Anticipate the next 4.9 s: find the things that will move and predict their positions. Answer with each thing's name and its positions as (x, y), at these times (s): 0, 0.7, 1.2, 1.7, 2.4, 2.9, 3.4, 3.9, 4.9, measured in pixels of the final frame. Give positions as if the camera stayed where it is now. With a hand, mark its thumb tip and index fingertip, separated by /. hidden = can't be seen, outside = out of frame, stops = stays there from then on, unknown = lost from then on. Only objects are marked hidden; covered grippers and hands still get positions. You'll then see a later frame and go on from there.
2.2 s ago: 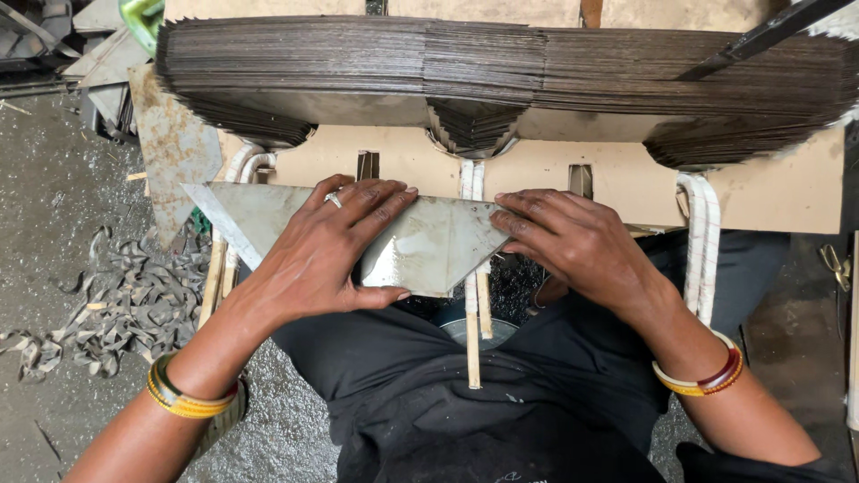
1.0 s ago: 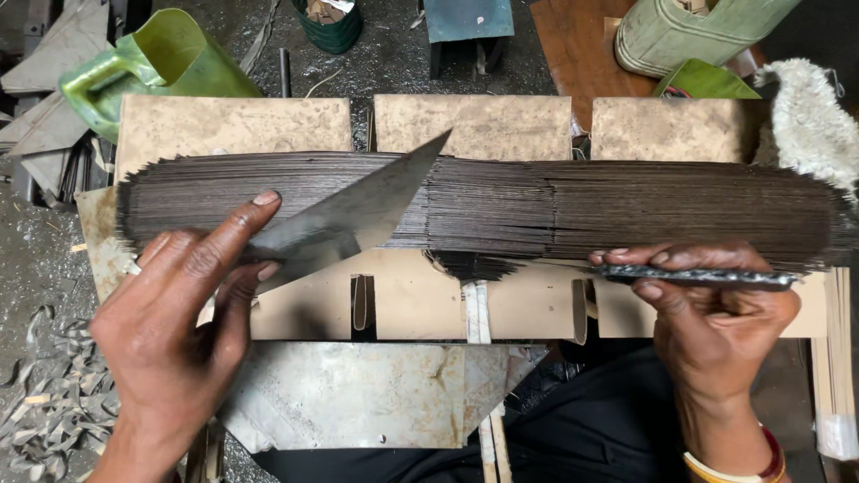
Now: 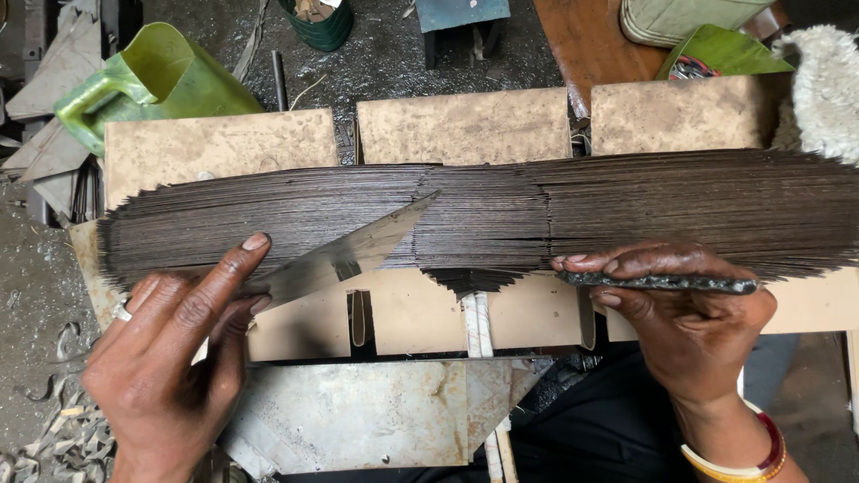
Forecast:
black-handled knife: (638, 280) (572, 332) (557, 378) (569, 363) (657, 324) (628, 310) (606, 327) (587, 373) (615, 340)
grey trapezoid steel sheet: (315, 268) (329, 276) (355, 288) (359, 288) (365, 285) (339, 277) (344, 276) (358, 293) (361, 282)
left hand: (254, 305)/(248, 238) (292, 292)/(311, 240) (354, 308)/(400, 257) (336, 309)/(383, 252) (328, 311)/(381, 250) (279, 303)/(322, 243) (285, 293)/(328, 242) (312, 308)/(352, 256) (354, 282)/(417, 239)
right hand: (598, 284)/(611, 269) (569, 330)/(561, 327) (547, 369)/(540, 362) (543, 351)/(552, 348) (620, 314)/(651, 305) (606, 309)/(612, 301) (587, 337)/(577, 320) (573, 383)/(569, 357) (592, 311)/(604, 312)

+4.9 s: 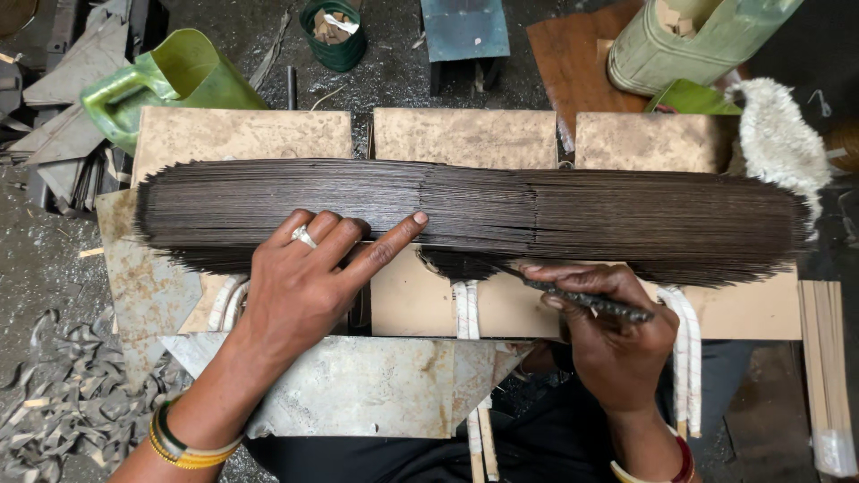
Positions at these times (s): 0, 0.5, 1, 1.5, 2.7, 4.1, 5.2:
black-handled knife: (577, 295) (525, 169) (500, 237) stops
grey trapezoid steel sheet: (369, 248) (364, 259) (340, 242) (307, 241) (291, 241) (271, 262) (292, 259)
left hand: (362, 250)/(421, 213) (358, 253)/(364, 218) (354, 231)/(346, 188) (158, 241)/(153, 261) (161, 258)/(154, 267) (180, 264)/(170, 257) (200, 255)/(212, 260)
right hand: (564, 291)/(573, 290) (503, 177)/(515, 152) (388, 246)/(372, 218) (383, 243)/(368, 230) (368, 245)/(352, 240) (325, 276)/(316, 259) (344, 268)/(344, 263)

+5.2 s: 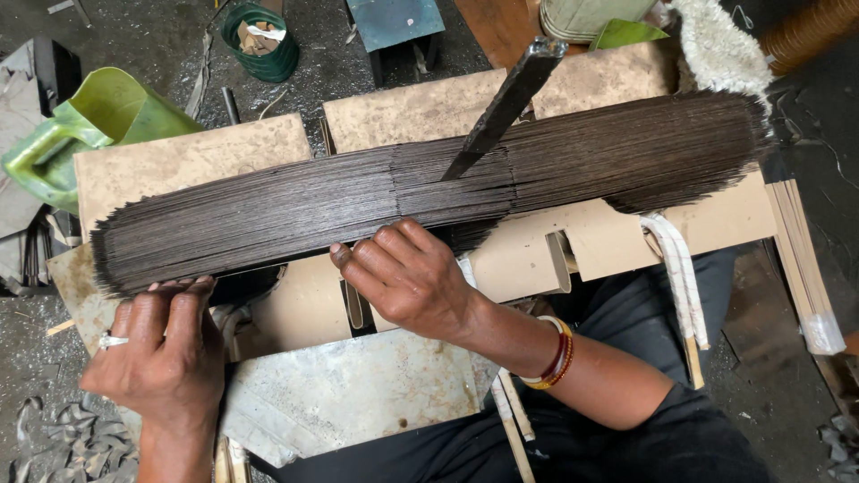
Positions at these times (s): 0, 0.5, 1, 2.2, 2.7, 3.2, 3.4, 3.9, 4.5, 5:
grey trapezoid steel sheet: (289, 263) (293, 252) (316, 264) hidden hidden hidden hidden hidden hidden hidden
left hand: (189, 282)/(203, 285) (205, 282)/(210, 272) (212, 355)/(159, 301) (424, 440)/(395, 332) (418, 446)/(402, 350) (424, 445)/(408, 347) (422, 444)/(406, 346) (419, 447)/(413, 354) (419, 451)/(416, 363) (418, 455)/(431, 345)
right hand: (345, 258)/(344, 253) (359, 252)/(351, 236) (414, 281)/(389, 271) (488, 362)/(463, 305) (490, 360)/(469, 284) (489, 358)/(471, 295) (487, 357)/(468, 291) (489, 357)/(468, 309) stops

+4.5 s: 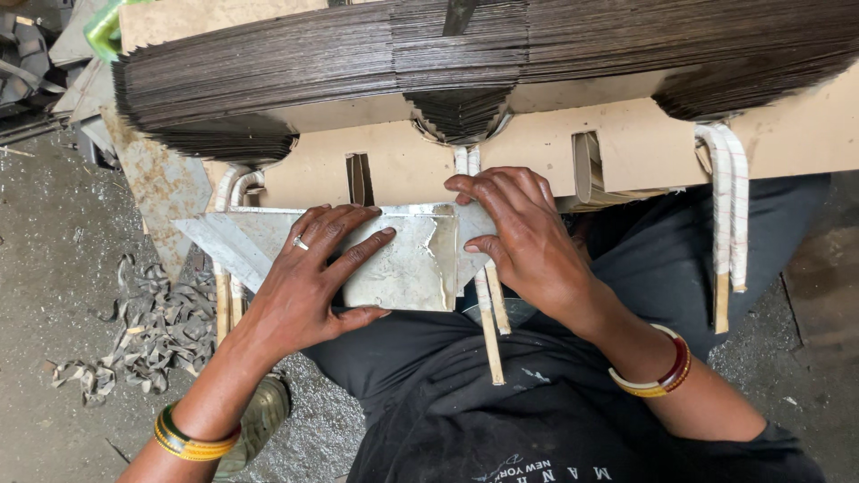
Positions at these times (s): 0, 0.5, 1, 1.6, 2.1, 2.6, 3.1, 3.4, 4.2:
rust-speckled steel sheet: hidden hidden hidden (277, 229) (391, 250) (396, 257) (320, 226) (267, 108) outside
left hand: (386, 316)/(391, 232) (386, 320)/(406, 216) (378, 316)/(413, 194) (388, 315)/(405, 191) (391, 318)/(417, 190) (393, 318)/(410, 196) (367, 233)/(389, 164) (312, 190)/(290, 152) (294, 160)/(284, 85)
right hand: (468, 247)/(452, 184) (470, 242)/(451, 181) (477, 242)/(462, 176) (505, 215)/(504, 157) (476, 245)/(460, 203) (482, 243)/(470, 216) (444, 191)/(413, 160) (425, 70)/(387, 63) (403, 0)/outside

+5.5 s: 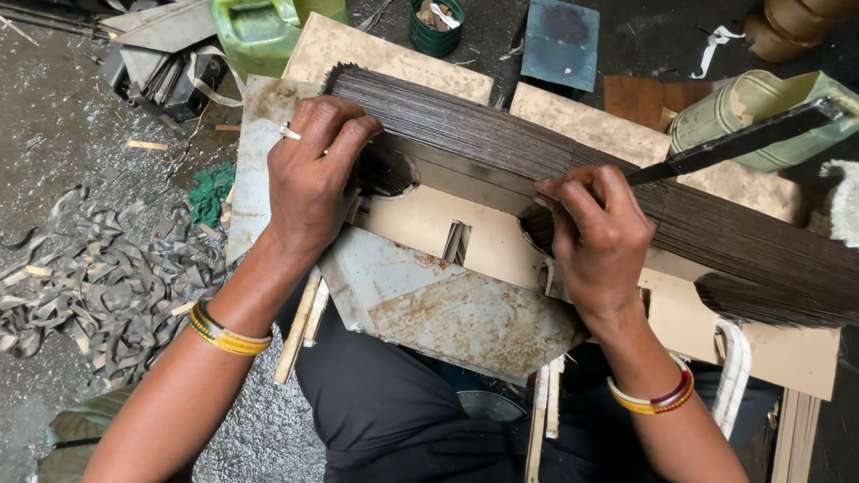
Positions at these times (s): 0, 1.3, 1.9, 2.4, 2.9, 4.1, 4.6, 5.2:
rust-speckled steel sheet: (450, 164) (454, 188) hidden hidden hidden hidden hidden hidden
rust-streaked trapezoid steel sheet: hidden hidden hidden hidden (460, 324) (478, 321) (514, 286) (482, 325)
left hand: (360, 146)/(370, 123) (370, 173)/(371, 157) (442, 385)/(484, 274) (436, 388)/(481, 275) (436, 385)/(483, 280) (466, 375)/(489, 272) (485, 346)/(499, 235) (452, 384)/(499, 292)
right hand: (549, 194)/(549, 186) (546, 239)/(532, 212) (587, 383)/(566, 316) (589, 391)/(581, 326) (591, 396)/(581, 322) (614, 347)/(588, 318) (656, 298)/(638, 280) (608, 356)/(599, 309)

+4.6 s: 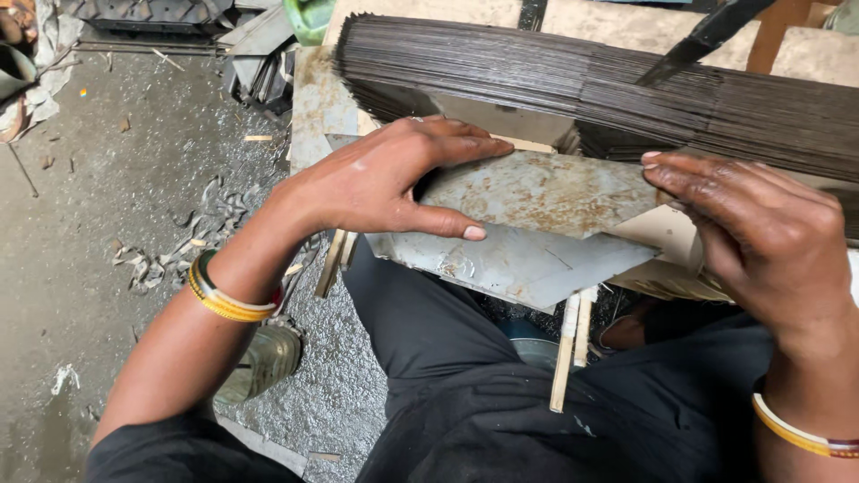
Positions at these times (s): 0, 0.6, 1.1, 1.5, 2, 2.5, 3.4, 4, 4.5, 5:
rust-streaked trapezoid steel sheet: (510, 190) (498, 243) (493, 249) (486, 247) (507, 250) (513, 250) (523, 251) (518, 253) (520, 256) (509, 277)
left hand: (472, 245)/(495, 141) (471, 301)/(514, 208) (466, 304)/(513, 210) (463, 305)/(512, 210) (471, 301)/(515, 207) (475, 306)/(519, 208) (531, 319)/(570, 202) (540, 334)/(576, 210) (549, 340)/(573, 209) (544, 345)/(571, 286)
right hand: (688, 194)/(655, 171) (654, 278)/(636, 223) (652, 263)/(639, 231) (670, 263)/(653, 243) (679, 244)/(664, 237) (678, 236)/(663, 231) (684, 252)/(693, 223) (564, 329)/(557, 303) (565, 331)/(559, 309) (577, 329)/(572, 310)

